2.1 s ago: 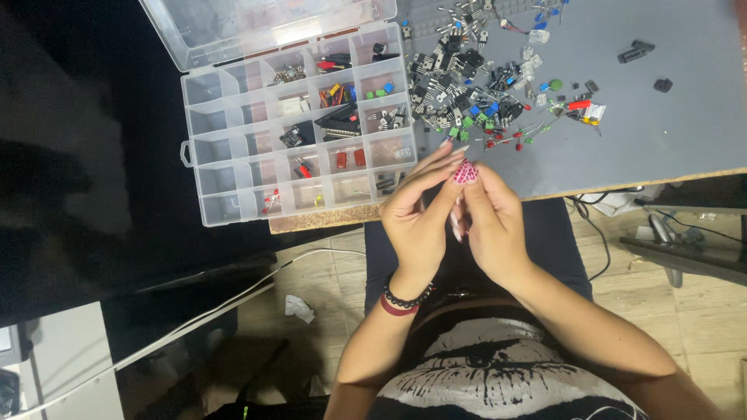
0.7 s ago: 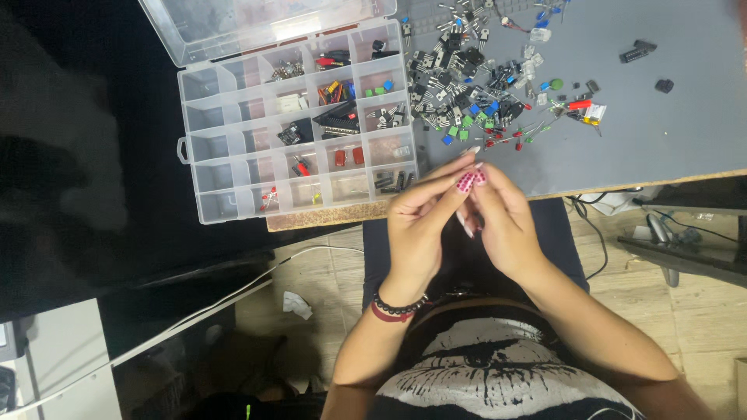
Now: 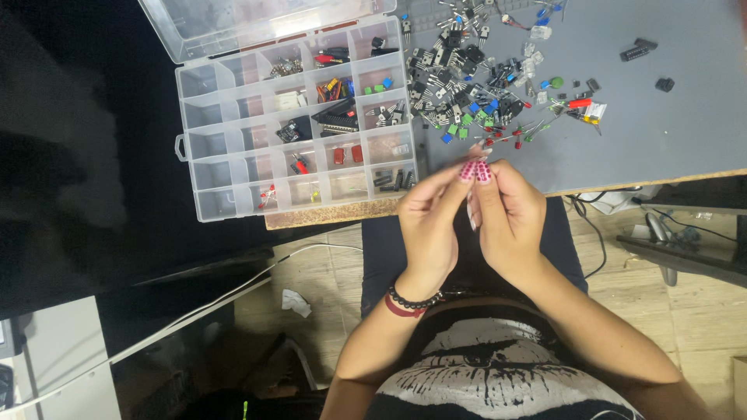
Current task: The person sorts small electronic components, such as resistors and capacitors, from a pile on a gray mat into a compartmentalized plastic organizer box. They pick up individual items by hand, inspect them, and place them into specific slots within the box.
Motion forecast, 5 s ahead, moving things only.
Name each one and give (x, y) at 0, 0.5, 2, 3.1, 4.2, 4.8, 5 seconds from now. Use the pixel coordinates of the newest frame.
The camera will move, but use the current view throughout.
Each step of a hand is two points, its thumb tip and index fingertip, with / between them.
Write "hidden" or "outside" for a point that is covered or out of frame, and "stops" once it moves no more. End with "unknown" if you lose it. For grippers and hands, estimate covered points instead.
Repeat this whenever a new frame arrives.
black transistor with metal legs: hidden (473, 179) hidden (462, 189) (476, 175) (367, 117) hidden
left hand: (477, 173)/(473, 159) (465, 180)/(476, 169) (508, 170)/(502, 157) (448, 177)/(455, 194) (426, 186)/(447, 199) (415, 199)/(430, 214) (420, 198)/(434, 216)
right hand: (486, 168)/(467, 198) (472, 169)/(475, 196) (521, 161)/(504, 179) (470, 182)/(466, 178) (474, 176)/(470, 166) (377, 117)/(376, 112) (382, 111)/(376, 115)

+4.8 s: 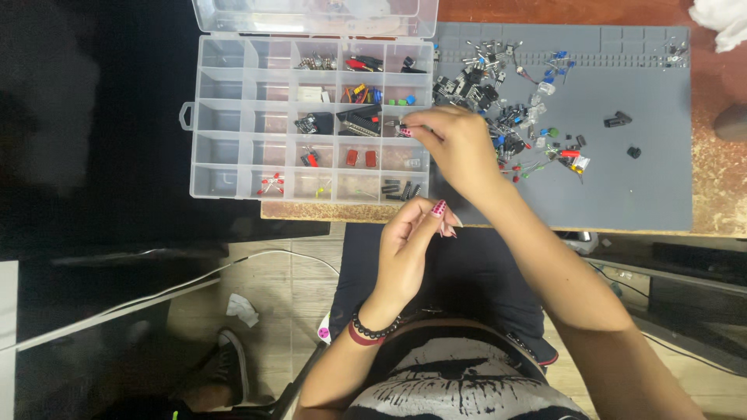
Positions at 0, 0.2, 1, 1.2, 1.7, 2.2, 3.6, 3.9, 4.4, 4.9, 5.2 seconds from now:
black transistor with metal legs: hidden hidden hidden hidden hidden (500, 108) (505, 126) (504, 107) (492, 107) stops
left hand: (438, 208)/(449, 225) (443, 208)/(451, 227) (465, 204)/(469, 221) (481, 205)/(484, 221) (485, 206)/(487, 223) (477, 205)/(479, 222) (491, 159)/(508, 128) (477, 117)/(486, 107) (481, 119)/(491, 93) (479, 116)/(483, 121) (476, 112)/(480, 133)
right hand: (406, 128)/(406, 123) (408, 125)/(401, 127) (496, 78)/(516, 49) (518, 92)/(525, 76) (488, 116)/(485, 98) (502, 110)/(503, 102) (518, 132)/(514, 125) (526, 108)/(507, 109) (508, 109)/(495, 122) (502, 115)/(485, 141) (508, 115)/(488, 147)

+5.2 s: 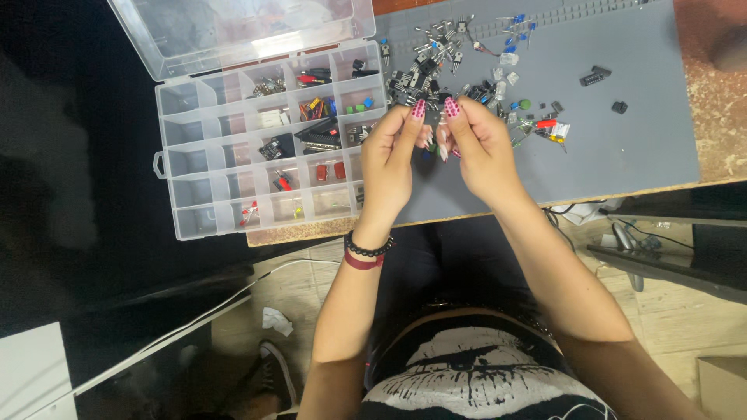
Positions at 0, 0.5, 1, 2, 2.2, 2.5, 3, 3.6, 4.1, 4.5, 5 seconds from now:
black transistor with metal legs: (435, 106) (445, 119) (448, 115) (443, 137) (443, 138) (445, 147) (396, 108) (359, 131) hidden hidden hidden
left hand: (418, 111)/(430, 130) (452, 133)/(450, 107) (449, 142)/(430, 97) (429, 148)/(440, 151) (430, 150)/(439, 155) (432, 159)/(437, 155) (368, 191)/(370, 190) (367, 194)/(369, 195) (429, 207)/(429, 209) (437, 204)/(440, 209) (445, 206)/(446, 209)
right hand: (455, 106)/(443, 141) (454, 118)/(431, 133) (458, 121)/(455, 105) (446, 128)/(439, 134) (450, 131)/(444, 134) (456, 137)/(447, 139) (395, 115)/(396, 104) (368, 134)/(366, 131) (463, 181)/(462, 156) (462, 164)/(460, 157) (461, 163)/(473, 159)

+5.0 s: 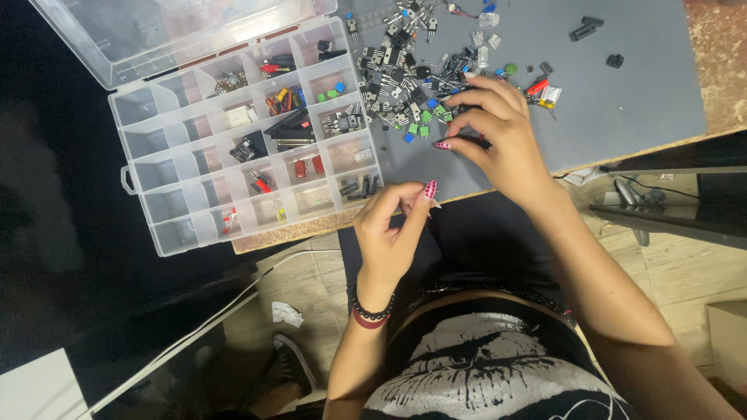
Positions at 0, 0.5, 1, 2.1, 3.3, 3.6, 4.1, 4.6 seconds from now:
black transistor with bent metal legs: hidden hidden (447, 130) (447, 132) (421, 136) (425, 138) (446, 133) (471, 128)
left hand: (425, 194)/(426, 197) (430, 194)/(430, 198) (435, 189)/(435, 189) (450, 159)/(452, 147) (411, 152)/(411, 149) (418, 157)/(421, 161) (434, 154)/(438, 166) (399, 155)/(414, 148)
right hand: (441, 142)/(453, 136) (452, 105)/(463, 104) (445, 131)/(454, 128) (451, 126)/(441, 107) (429, 145)/(429, 184) (434, 137)/(429, 178) (454, 137)/(445, 172) (477, 130)/(456, 165)

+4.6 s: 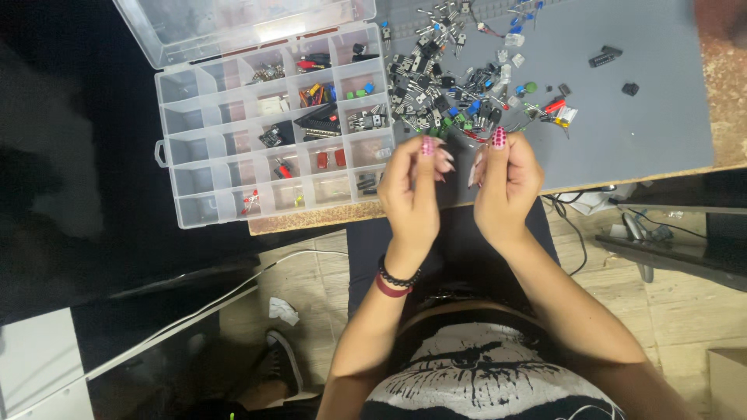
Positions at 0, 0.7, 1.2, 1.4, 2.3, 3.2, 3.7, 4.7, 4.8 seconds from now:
black transistor with bent metal legs: (495, 132) (475, 129) (472, 134) (467, 136) (463, 138) (495, 128) (487, 132) (477, 146) (477, 148)
left hand: (426, 148)/(440, 143) (459, 146)/(464, 126) (468, 152)/(461, 131) (464, 150)/(457, 133) (461, 148)/(460, 140) (462, 139)/(478, 131) (470, 154)/(475, 136) (466, 153)/(474, 152) (463, 153)/(472, 151)
right hand: (501, 135)/(476, 166) (482, 137)/(463, 148) (480, 144)/(461, 152) (474, 146)/(459, 160) (471, 150)/(453, 157) (501, 138)/(474, 159) (491, 142)/(466, 154) (484, 154)/(464, 169) (485, 153)/(465, 169)

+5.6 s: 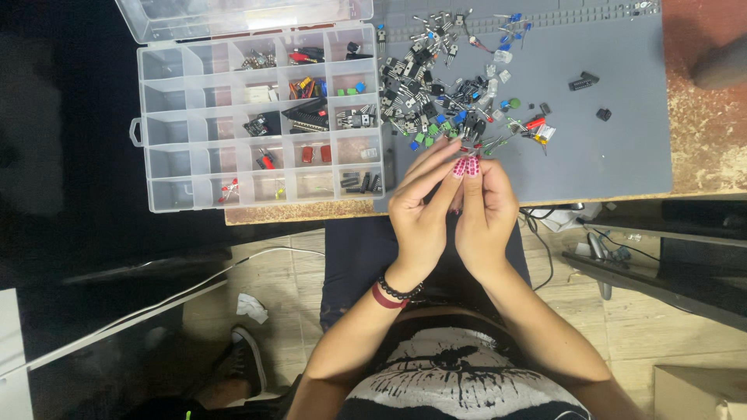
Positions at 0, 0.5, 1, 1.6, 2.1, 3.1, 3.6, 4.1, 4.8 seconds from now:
black transistor with bent metal legs: (469, 156) (465, 155) (469, 159) (458, 170) (461, 164) (438, 163) (437, 170) stops
left hand: (463, 170)/(462, 156) (467, 176)/(467, 159) (461, 177)/(459, 163) (457, 190)/(442, 161) (445, 179)/(451, 180) (427, 168)/(432, 188) (414, 166)/(426, 188) (425, 172)/(433, 195) (428, 175)/(439, 198)
right hand: (472, 167)/(450, 180) (472, 161)/(451, 173) (470, 164)/(446, 185) (464, 167)/(456, 188) (473, 158)/(460, 185) (450, 158)/(438, 180) (455, 162)/(439, 174) (444, 171)/(439, 173) (452, 175)/(438, 182)

